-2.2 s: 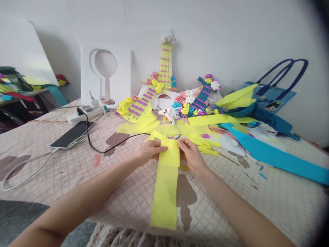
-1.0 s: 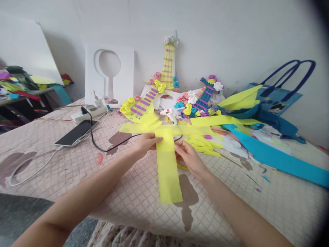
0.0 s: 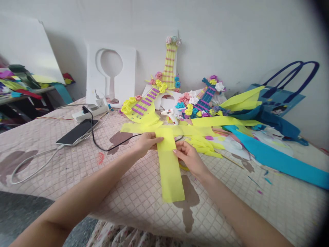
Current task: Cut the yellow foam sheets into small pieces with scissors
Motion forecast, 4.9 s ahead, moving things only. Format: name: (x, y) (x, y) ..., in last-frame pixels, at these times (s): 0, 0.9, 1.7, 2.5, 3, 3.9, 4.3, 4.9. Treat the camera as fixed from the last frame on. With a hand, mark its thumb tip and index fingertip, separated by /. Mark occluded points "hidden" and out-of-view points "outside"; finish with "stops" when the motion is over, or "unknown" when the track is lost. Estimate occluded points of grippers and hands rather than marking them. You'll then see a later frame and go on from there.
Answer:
yellow foam strip: (170, 165) (172, 168) (173, 172) (174, 174) (173, 175) (171, 162) (174, 159) (172, 164)
left hand: (166, 139)/(166, 139) (169, 143)/(168, 144) (172, 143)/(170, 149) (172, 144)/(167, 151) (173, 146)/(169, 150) (173, 147)/(169, 148) (172, 148)/(170, 146) (166, 139)/(168, 141)
right hand: (173, 150)/(175, 147) (174, 149)/(175, 151) (175, 148)/(177, 150) (177, 146)/(177, 151) (175, 148)/(176, 154) (176, 148)/(178, 147) (178, 148)/(180, 145) (180, 147)/(180, 146)

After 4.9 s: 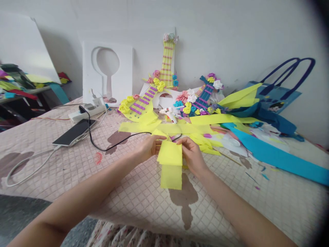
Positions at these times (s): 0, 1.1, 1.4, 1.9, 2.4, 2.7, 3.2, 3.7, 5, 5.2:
yellow foam strip: (171, 163) (169, 158) (170, 158) (169, 158) (170, 158) (170, 156) (170, 156) (168, 145) (172, 143) (173, 143)
left hand: (164, 137)/(167, 140) (171, 143)/(170, 143) (172, 145)/(172, 141) (172, 146)/(172, 145) (170, 143)/(172, 142) (169, 139)/(173, 140) (169, 138)/(171, 143) (167, 139)/(163, 143) (168, 144)/(168, 139) (168, 142)/(168, 140)
right hand: (178, 145)/(179, 144) (177, 145)/(178, 144) (177, 145)/(178, 145) (176, 147)/(176, 146) (178, 145)/(178, 146) (179, 143)/(179, 145) (179, 143)/(180, 146) (175, 145)/(177, 136) (178, 144)/(178, 141) (179, 143)/(179, 142)

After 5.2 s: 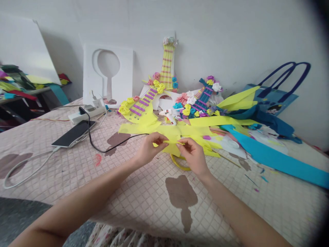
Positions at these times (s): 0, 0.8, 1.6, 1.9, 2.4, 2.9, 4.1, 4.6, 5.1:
yellow foam strip: (172, 145) (170, 158) (170, 159) (172, 156) (171, 155) (169, 147) (172, 155) (171, 156) (171, 157)
left hand: (168, 144)/(167, 142) (172, 147)/(169, 146) (173, 149)/(171, 148) (171, 161)/(175, 150) (172, 152)/(173, 149) (170, 146)/(170, 144) (168, 145)/(168, 146) (168, 145)/(167, 143) (169, 144)/(165, 142)
right hand: (178, 145)/(178, 144) (175, 147)/(176, 149) (175, 147)/(176, 150) (178, 145)/(178, 147) (179, 143)/(178, 145) (174, 153)/(178, 133) (179, 146)/(179, 146) (178, 146)/(179, 145) (176, 147)/(179, 145)

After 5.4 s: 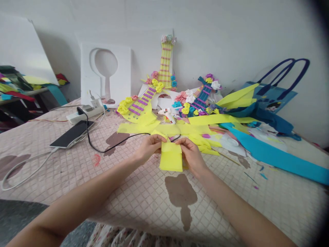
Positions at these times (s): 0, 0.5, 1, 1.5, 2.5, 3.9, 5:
yellow foam strip: (171, 156) (172, 157) (171, 158) (170, 157) (167, 158) (161, 156) (165, 154)
left hand: (166, 143)/(165, 142) (166, 142)/(166, 144) (169, 148)/(168, 145) (168, 146)/(167, 141) (167, 140)/(166, 141) (165, 137)/(161, 146) (168, 148)/(164, 150)
right hand: (177, 145)/(178, 144) (178, 146)/(177, 145) (172, 146)/(174, 146) (178, 141)/(175, 144) (173, 147)/(175, 150) stops

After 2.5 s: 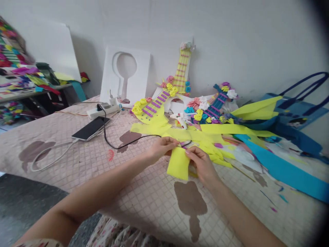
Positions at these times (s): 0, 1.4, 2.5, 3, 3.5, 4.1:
yellow foam strip: (179, 163) (173, 159) (177, 158) (175, 149) (164, 132) (163, 132)
scissors with red and yellow handles: hidden (191, 168) (191, 168) (191, 168) (184, 155) (182, 154)
left hand: (181, 145)/(178, 145) (178, 141)/(173, 150) (181, 153)/(176, 154) (179, 148)/(178, 145) (167, 133)/(166, 130) (164, 130)/(163, 129)
right hand: (186, 152)/(187, 156) (185, 154)/(187, 157) (188, 150)/(186, 155) (183, 155)/(185, 157) (187, 163)/(193, 157) (187, 161)/(192, 157)

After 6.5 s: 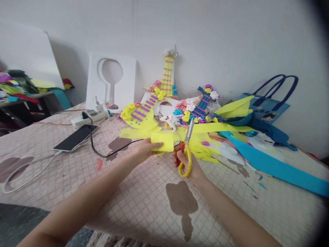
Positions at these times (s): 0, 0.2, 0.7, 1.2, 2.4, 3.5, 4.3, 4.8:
yellow foam strip: (162, 142) (157, 135) (152, 131) (151, 130) (155, 133) (155, 132) (156, 134) (158, 135)
scissors with red and yellow handles: (185, 149) (180, 154) (167, 165) (168, 162) (170, 160) (171, 160) (172, 159) (172, 158)
left hand: (165, 145)/(164, 141) (158, 137)/(157, 134) (151, 131)/(150, 129) (149, 130)/(149, 128) (157, 137)/(157, 133) (157, 137)/(157, 133) (159, 139)/(159, 133) (160, 140)/(161, 134)
right hand: (178, 151)/(176, 152) (184, 153)/(168, 158) (175, 159)/(157, 175) (175, 156)/(158, 172) (177, 154)/(161, 170) (178, 155)/(165, 172) (178, 154)/(167, 170) (180, 153)/(166, 169)

